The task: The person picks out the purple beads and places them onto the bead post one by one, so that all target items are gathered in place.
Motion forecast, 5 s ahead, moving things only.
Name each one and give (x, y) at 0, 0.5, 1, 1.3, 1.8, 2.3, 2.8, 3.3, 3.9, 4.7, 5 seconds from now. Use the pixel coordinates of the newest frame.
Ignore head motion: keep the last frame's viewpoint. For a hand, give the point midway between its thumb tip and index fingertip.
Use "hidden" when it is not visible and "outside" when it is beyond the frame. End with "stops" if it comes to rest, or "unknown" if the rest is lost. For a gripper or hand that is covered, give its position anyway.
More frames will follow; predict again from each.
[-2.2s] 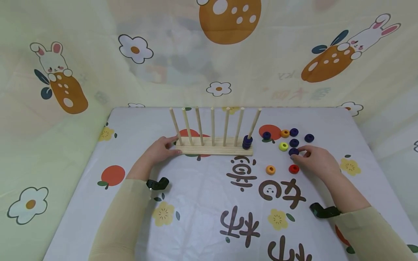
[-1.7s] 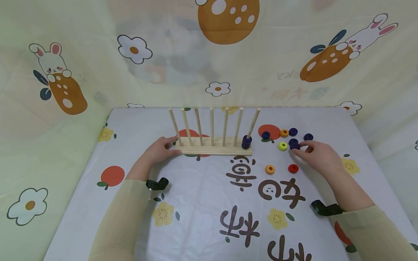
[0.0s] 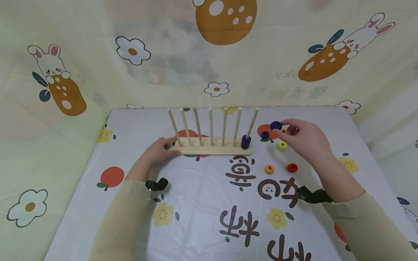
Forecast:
dark purple bead: (276, 126) (271, 119) (267, 107) (265, 105) (261, 106) (258, 109) (257, 111) (247, 136) stops
right hand: (281, 129) (277, 122) (273, 110) (272, 108) (267, 110) (264, 112) (263, 114) (262, 115) (267, 116) (274, 122) (274, 126)

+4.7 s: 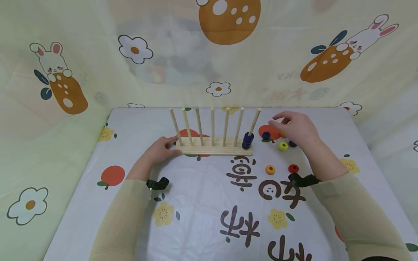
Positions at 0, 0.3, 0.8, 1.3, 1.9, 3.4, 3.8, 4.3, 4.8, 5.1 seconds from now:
dark purple bead: (266, 136) (266, 136) (266, 136) (266, 135) (266, 134) (271, 126) (271, 120) (273, 110) (266, 109) (264, 107)
right hand: (275, 122) (276, 127) (273, 134) (272, 135) (272, 135) (276, 128) (277, 121) (279, 111) (271, 110) (269, 108)

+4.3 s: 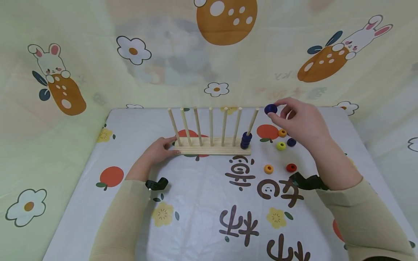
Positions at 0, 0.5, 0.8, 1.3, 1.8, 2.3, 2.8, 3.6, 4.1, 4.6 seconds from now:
dark purple bead: (270, 109) (263, 108) (261, 107) (258, 108) (256, 110) (255, 112) (248, 133) stops
right hand: (276, 111) (269, 109) (267, 108) (263, 110) (261, 110) (261, 110) (262, 110) (277, 118) (284, 128) (293, 136)

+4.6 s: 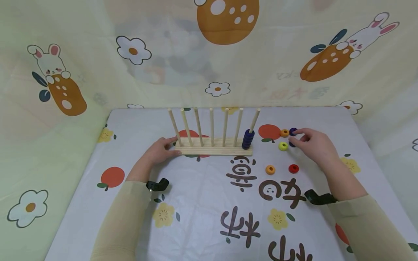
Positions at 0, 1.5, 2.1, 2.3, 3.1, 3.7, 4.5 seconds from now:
dark purple bead: (293, 143) (294, 142) (294, 138) (293, 138) (286, 131) (278, 123) (268, 109)
right hand: (295, 137) (298, 144) (298, 141) (297, 139) (290, 133) (283, 125) (274, 111)

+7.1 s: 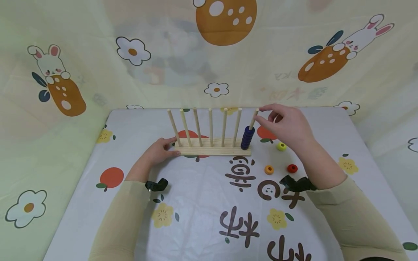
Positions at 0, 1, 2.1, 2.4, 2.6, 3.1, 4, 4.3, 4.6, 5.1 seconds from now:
dark purple bead: hidden hidden (307, 137) (307, 137) (307, 137) (307, 137) (307, 135) (308, 133) (307, 131) (303, 128)
right hand: (263, 115) (288, 123) (312, 134) (315, 138) (314, 139) (313, 140) (311, 138) (312, 135) (311, 134) (307, 131)

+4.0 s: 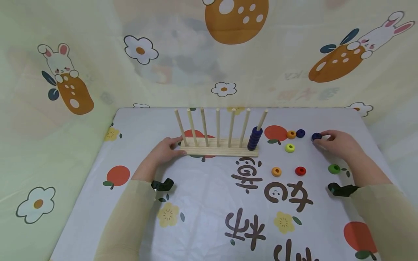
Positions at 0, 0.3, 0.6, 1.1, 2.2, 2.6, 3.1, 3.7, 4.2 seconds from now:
dark purple bead: (316, 137) (318, 134) (317, 133) (313, 130) (290, 122) (284, 119) (278, 113) (272, 109) (268, 108)
right hand: (321, 140) (322, 136) (321, 135) (317, 132) (295, 126) (289, 122) (284, 115) (279, 111) (274, 111)

